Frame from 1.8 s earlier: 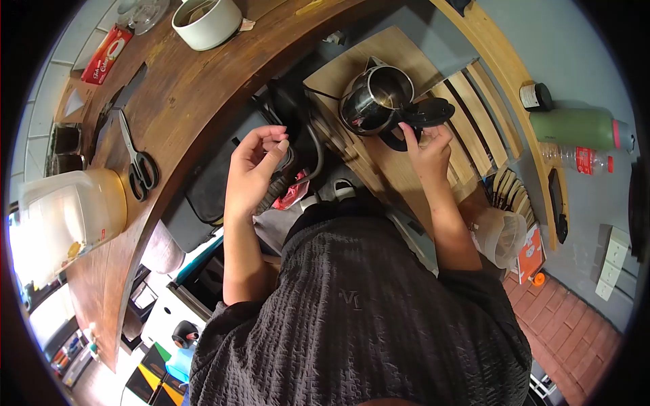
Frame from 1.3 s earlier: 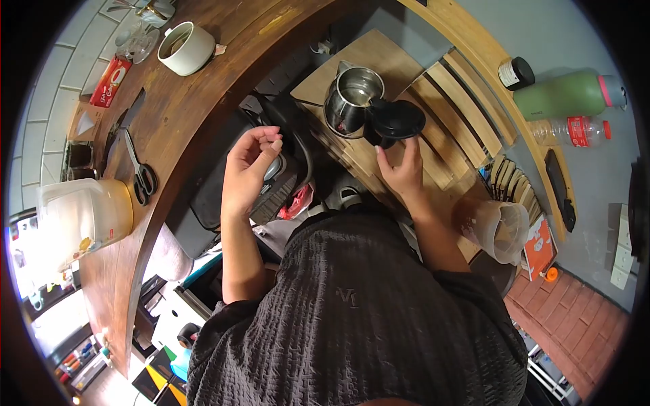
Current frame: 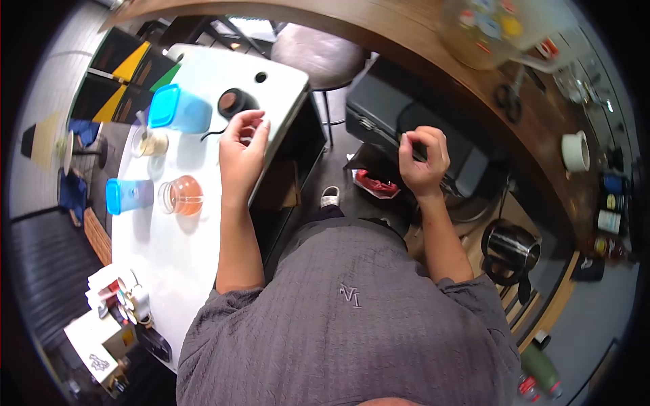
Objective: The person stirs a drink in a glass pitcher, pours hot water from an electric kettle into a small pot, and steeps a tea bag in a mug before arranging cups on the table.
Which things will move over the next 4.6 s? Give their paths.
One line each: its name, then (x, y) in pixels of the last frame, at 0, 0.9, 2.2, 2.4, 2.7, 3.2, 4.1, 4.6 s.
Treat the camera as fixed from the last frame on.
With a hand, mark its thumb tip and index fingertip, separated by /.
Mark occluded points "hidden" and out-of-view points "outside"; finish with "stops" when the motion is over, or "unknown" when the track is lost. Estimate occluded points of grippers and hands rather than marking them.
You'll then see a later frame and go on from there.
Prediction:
small black gooseneck pot: (237, 105) (220, 101) (240, 105) (238, 107) (237, 113) (294, 125) (490, 217) (506, 238)
black pot lid with wooden knob: (230, 101) (218, 99) (236, 160) stops
left hand: (267, 120)/(266, 111) (223, 100)/(213, 94) (255, 108)/(263, 117) (256, 112)/(258, 120) (253, 126)/(253, 134) (294, 150)/(292, 154) (453, 212)/(446, 220) (469, 228)/(461, 235)
right hand: (407, 135)/(413, 134) (262, 129)/(259, 118) (381, 117)/(381, 110) (388, 129)/(389, 121) (375, 150)/(378, 140) (410, 194)/(416, 184) (500, 279)/(503, 286) (506, 264)/(505, 262)

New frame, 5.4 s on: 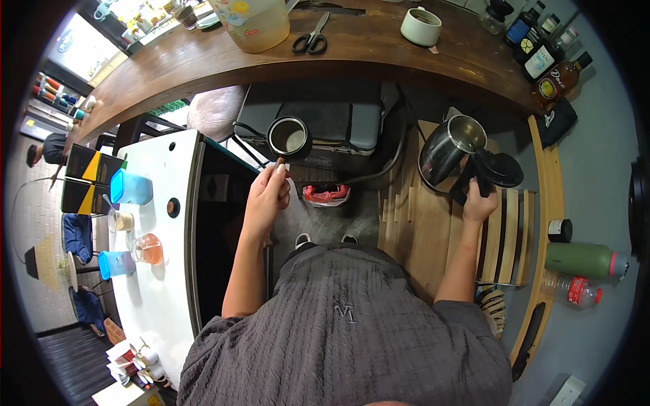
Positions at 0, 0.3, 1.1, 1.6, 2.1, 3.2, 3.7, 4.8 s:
steel electric kettle: (451, 152) (412, 155) (313, 158) (308, 162) (315, 169) (328, 170) hidden (335, 174)
small black gooseneck pot: (289, 138) (275, 140) (247, 158) (255, 161) (265, 161) (276, 160) (281, 160) (283, 160)
left hand: (281, 164)/(288, 173) (266, 166)/(273, 177) (239, 180)/(246, 190) (246, 181)/(251, 192) (255, 180)/(259, 195) (266, 177)/(267, 193) (271, 178)/(272, 194) (275, 177)/(275, 194)
right hand: (476, 176)/(479, 172) (452, 169)/(455, 159) (345, 132)/(344, 123) (335, 132)/(332, 124) (340, 136)/(339, 129) (351, 137)/(352, 131) unknown

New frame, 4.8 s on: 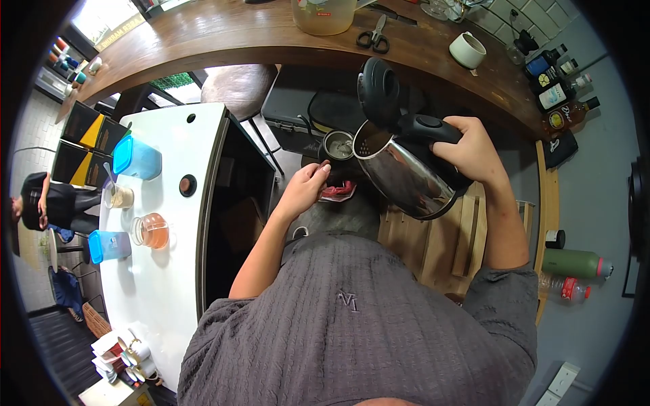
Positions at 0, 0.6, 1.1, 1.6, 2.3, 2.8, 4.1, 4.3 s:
steel electric kettle: (406, 168) (409, 171) (410, 171) (411, 172) (410, 173) (408, 174) (429, 186) (432, 189)
small black gooseneck pot: (338, 147) (342, 149) (344, 149) (343, 149) (342, 150) (341, 151) (366, 153) (370, 155)

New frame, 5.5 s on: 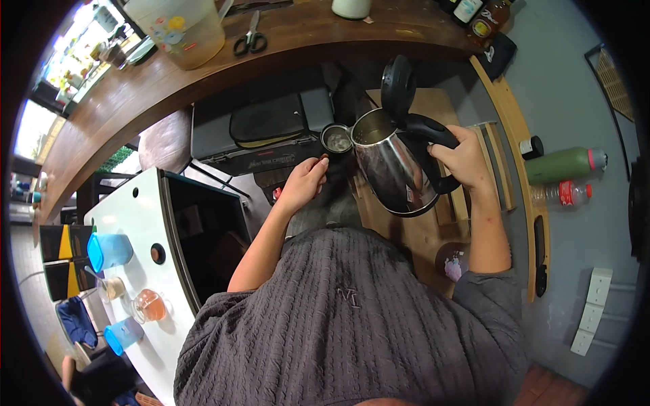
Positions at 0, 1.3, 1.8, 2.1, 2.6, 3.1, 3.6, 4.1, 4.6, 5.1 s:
steel electric kettle: (394, 162) (411, 117) (408, 120) (407, 122) (410, 120) (410, 118) (406, 117) (408, 119) (418, 120) (418, 120)
small black gooseneck pot: (337, 140) (343, 122) (343, 122) (344, 122) (352, 125) (335, 131) (323, 137) (318, 135) (285, 145) (194, 209)
right hand: (433, 147)/(429, 140) (436, 127)/(437, 127) (431, 130)/(433, 130) (427, 135)/(429, 136) (446, 132)/(470, 130) (431, 95)/(450, 84) (422, 92)/(432, 86) (422, 92)/(430, 87) (368, 89)/(373, 84) (256, 121)/(257, 114)

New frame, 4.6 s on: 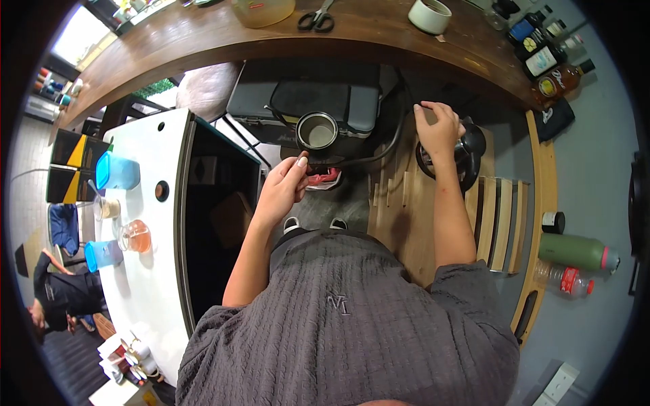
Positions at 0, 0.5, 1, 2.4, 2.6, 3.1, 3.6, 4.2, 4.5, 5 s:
small black gooseneck pot: (317, 132) (220, 160) (147, 204) (146, 175) (148, 172) stops
black pot lid with wooden knob: (161, 191) (161, 191) (161, 191) (167, 131) (162, 129) (157, 130) (150, 137) (141, 169) stops
left hand: (303, 155)/(306, 171) (213, 187)/(223, 195) (145, 227)/(154, 231) (147, 191)/(156, 194) (148, 187)/(157, 190) (151, 184)/(160, 188) (153, 185)/(163, 188) (142, 200)/(159, 198) (136, 211)/(154, 206) (133, 218)/(151, 211)
right hand: (418, 105)/(425, 102) (299, 98)/(302, 91) (172, 170)/(172, 162) (167, 131)/(163, 124) (164, 128)/(159, 121) (159, 128)/(154, 123) (152, 135)/(146, 131) (142, 165)/(136, 165) (144, 169)/(138, 170) (145, 170)/(141, 171)

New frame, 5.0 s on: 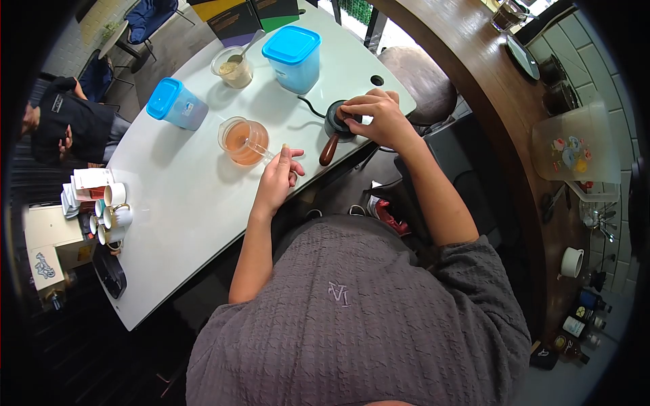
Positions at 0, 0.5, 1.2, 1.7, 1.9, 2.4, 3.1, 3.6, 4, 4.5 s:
small black gooseneck pot: (342, 122) (342, 122) (343, 121) (355, 111) stops
black pot lid with wooden knob: (343, 115) (344, 115) (344, 115) (356, 103) stops
left hand: (284, 143)/(303, 152) (282, 148)/(301, 157) (264, 152)/(277, 173) (275, 145)/(286, 165) (285, 140)/(293, 157) (389, 198)/(384, 201) (469, 318)/(469, 316) (481, 309)/(481, 306) (482, 287)/(480, 283) (455, 271)/(453, 270)
right hand: (350, 120)/(344, 113) (354, 116)/(354, 106) (326, 137)/(323, 154) (349, 126)/(340, 138) (357, 122)/(348, 136) (453, 220)/(446, 216) (465, 358)/(471, 356) (474, 355)/(480, 352) (481, 329)/(488, 325) (480, 309)/(486, 303)

